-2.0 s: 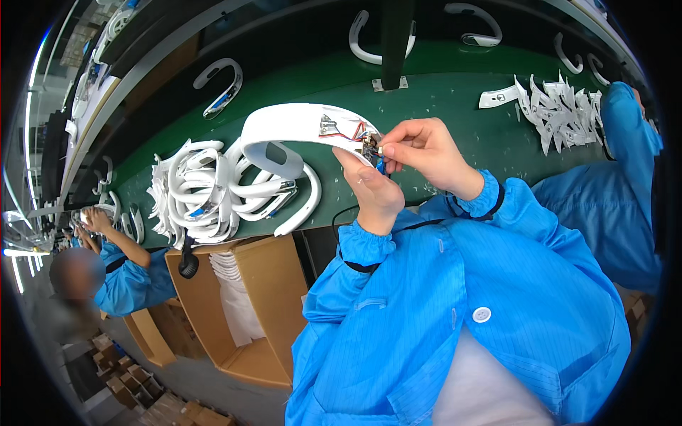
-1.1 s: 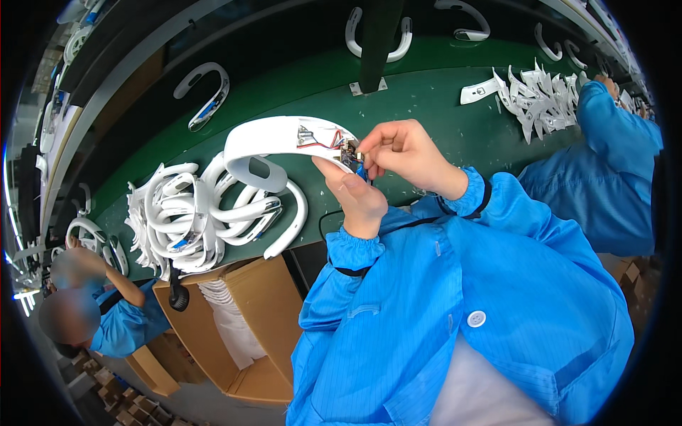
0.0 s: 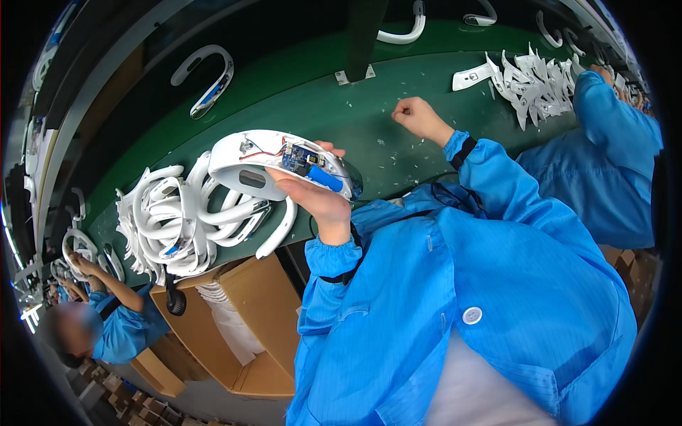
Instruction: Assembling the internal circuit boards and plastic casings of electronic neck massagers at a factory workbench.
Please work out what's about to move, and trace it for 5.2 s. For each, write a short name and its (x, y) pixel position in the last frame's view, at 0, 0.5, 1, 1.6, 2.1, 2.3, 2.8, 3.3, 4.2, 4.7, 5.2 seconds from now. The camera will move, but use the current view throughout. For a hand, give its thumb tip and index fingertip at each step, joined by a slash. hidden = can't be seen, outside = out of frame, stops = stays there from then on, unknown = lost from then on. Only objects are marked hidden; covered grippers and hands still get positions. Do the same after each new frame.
white neck massager body: (272, 154) (310, 151) (331, 145) (341, 147) (343, 139) (351, 139) (360, 127) (341, 122) (389, 93) (386, 101) (386, 126)
white curved casing cover: (471, 77) (471, 77) (471, 77) (471, 77) (467, 80) (465, 83) (460, 57) (374, 157) (394, 139) (390, 141) (350, 158)
left hand: (271, 188)/(277, 141) (267, 164)/(317, 124) (285, 154)/(338, 117) (292, 148)/(353, 125) (295, 150)/(353, 137) (305, 150)/(359, 138) (324, 122)/(359, 110) (346, 124)/(359, 118) (404, 166)/(377, 130) (391, 167)/(365, 127) (331, 163)/(328, 141)
right hand: (398, 118)/(395, 116) (429, 98)/(422, 91) (368, 157)/(352, 141) (389, 136)/(380, 118) (466, 94)/(455, 73) (463, 98)/(454, 78) (461, 56)/(468, 44) (400, 177)/(376, 162) (395, 130)/(366, 141) (397, 133)/(370, 139) (393, 121)/(367, 126)

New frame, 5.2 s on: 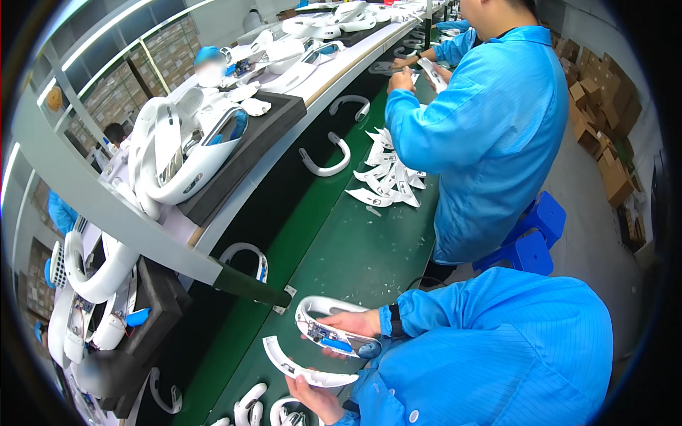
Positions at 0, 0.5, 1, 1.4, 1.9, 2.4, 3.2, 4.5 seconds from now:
white neck massager body: (314, 328) (298, 318) (293, 314) (300, 314) (306, 320) (280, 336) (276, 338) (286, 344)
white curved casing cover: (300, 372) (296, 351) (292, 347) (298, 347) (310, 357) (293, 378) (297, 380) (306, 372)
left hand: (297, 378)/(290, 363) (332, 350)/(291, 348) (336, 348)/(290, 346) (339, 352)/(296, 346) (316, 359)/(298, 346) (242, 349)/(267, 339) (251, 363)/(264, 345) (282, 370)/(286, 353)
right hand: (316, 322)/(304, 338) (319, 323)/(307, 339) (318, 340)/(303, 344) (325, 342)/(312, 353) (324, 351)/(312, 350) (344, 391)/(328, 375) (323, 367)/(328, 378) (324, 366)/(308, 360)

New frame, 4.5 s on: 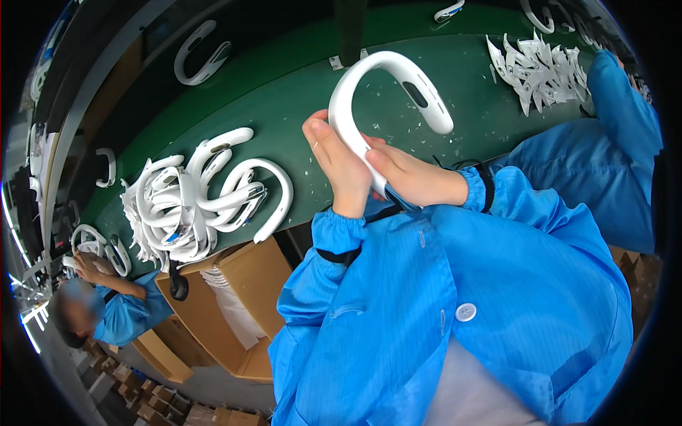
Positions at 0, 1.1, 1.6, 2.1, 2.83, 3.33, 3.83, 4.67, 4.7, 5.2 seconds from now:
white neck massager body: (343, 96) (337, 107) (323, 114) (342, 124) (342, 123) (340, 116) (450, 60) outside stops
white curved casing cover: (355, 144) (374, 132) (395, 167) (397, 174) (394, 175) (393, 158) (484, 109) outside stops
left hand: (312, 123)/(328, 108) (291, 109)/(354, 96) (314, 119)/(354, 94) (347, 139)/(385, 120) (346, 145)/(381, 126) (341, 139)/(374, 122) (351, 144)/(383, 133) (307, 144)/(318, 146) (295, 148)/(305, 149) (279, 160)/(254, 161)
right hand: (369, 156)/(347, 134) (385, 122)/(377, 148) (339, 95)/(330, 107) (376, 107)/(358, 117) (383, 138)/(370, 118) (388, 125)/(368, 115) (462, 146)/(452, 130) (435, 38)/(425, 39) (436, 39)/(426, 39) (420, 107)/(411, 109)

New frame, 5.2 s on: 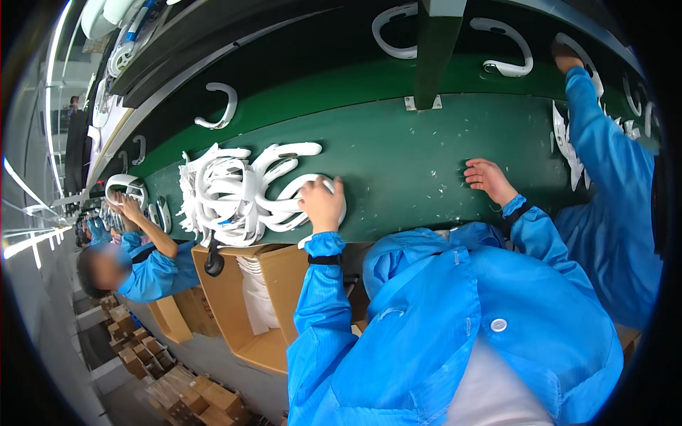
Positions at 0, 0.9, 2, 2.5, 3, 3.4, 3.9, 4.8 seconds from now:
white neck massager body: hidden (340, 141) (357, 174) (353, 181) (357, 182) (368, 179) (426, 178) (548, 180)
left hand: (339, 182)/(316, 176) (319, 217)/(316, 185) (342, 201)/(386, 165) (380, 219)/(386, 167) (381, 217)/(389, 167) (391, 216)/(397, 166) (476, 219)/(462, 173) (566, 206)/(545, 167)
right hand: (476, 163)/(469, 163) (431, 154)/(420, 126) (409, 204)/(403, 195) (413, 198)/(407, 197) (416, 200)/(411, 198) (422, 200)/(417, 196) (479, 196)/(473, 195) (559, 198)/(555, 199)

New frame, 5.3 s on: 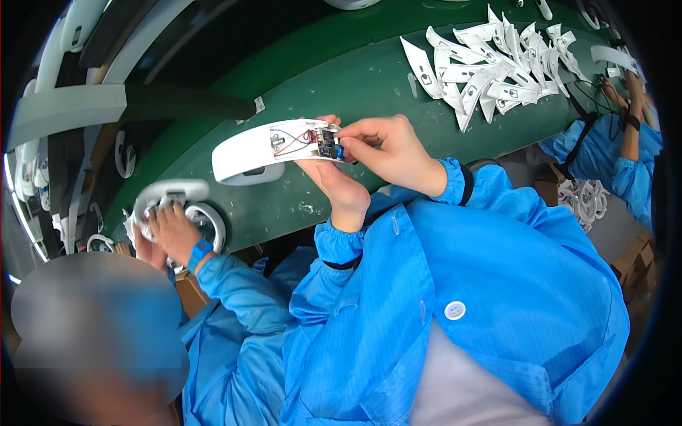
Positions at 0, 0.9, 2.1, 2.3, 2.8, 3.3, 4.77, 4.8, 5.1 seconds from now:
white neck massager body: (277, 144) (281, 146) (342, 145) (340, 144) (348, 143) (343, 146) (360, 103) (359, 100) (370, 101)
white curved casing cover: (421, 67) (421, 67) (421, 67) (421, 67) (421, 67) (421, 69) (380, 156) stops
left hand: (312, 164)/(297, 121) (324, 167)/(301, 120) (276, 132)/(348, 108) (274, 132)/(344, 107) (287, 129)/(359, 109) (288, 130)/(349, 116) (308, 119)/(381, 109) (310, 118)/(383, 110) (364, 124)/(331, 108)
right hand: (349, 142)/(339, 138) (354, 140)/(346, 137) (392, 112)/(383, 105) (387, 136)/(377, 123) (370, 152)/(360, 140) (428, 65)/(432, 56) (393, 91)/(380, 84) (413, 81)/(395, 79) (394, 117)/(359, 133)

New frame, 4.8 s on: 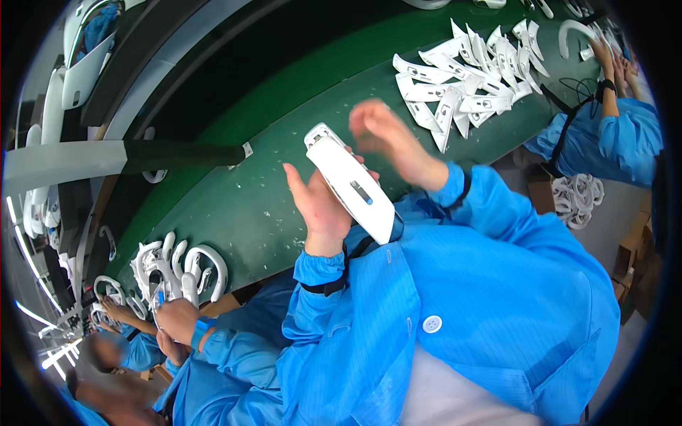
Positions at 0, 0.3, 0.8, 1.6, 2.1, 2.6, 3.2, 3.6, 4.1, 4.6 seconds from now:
white neck massager body: (325, 144) (335, 142) (343, 144) (342, 125) (346, 158) (341, 183) (348, 184) (340, 186) (339, 183) (340, 168)
white curved casing cover: (353, 189) (355, 185) (332, 169) (332, 159) (328, 177) (307, 193) (316, 198) (310, 197) (310, 191) (287, 202)
left hand: (283, 166)/(349, 149) (331, 166)/(302, 154) (360, 202)/(311, 164) (362, 191)/(317, 157) (350, 203)/(305, 170) (291, 211)/(307, 175) (297, 215)/(312, 170) (295, 218)/(308, 176) (290, 214)/(307, 173) (311, 222)/(264, 194)
right hand: (369, 117)/(355, 117) (360, 153)/(331, 173) (362, 150)/(332, 162) (363, 170)/(332, 151) (359, 171)/(332, 164) (352, 190)/(346, 154) (366, 180)/(365, 172) (372, 152)/(367, 155) (376, 139)/(359, 133) (346, 138)/(308, 152)

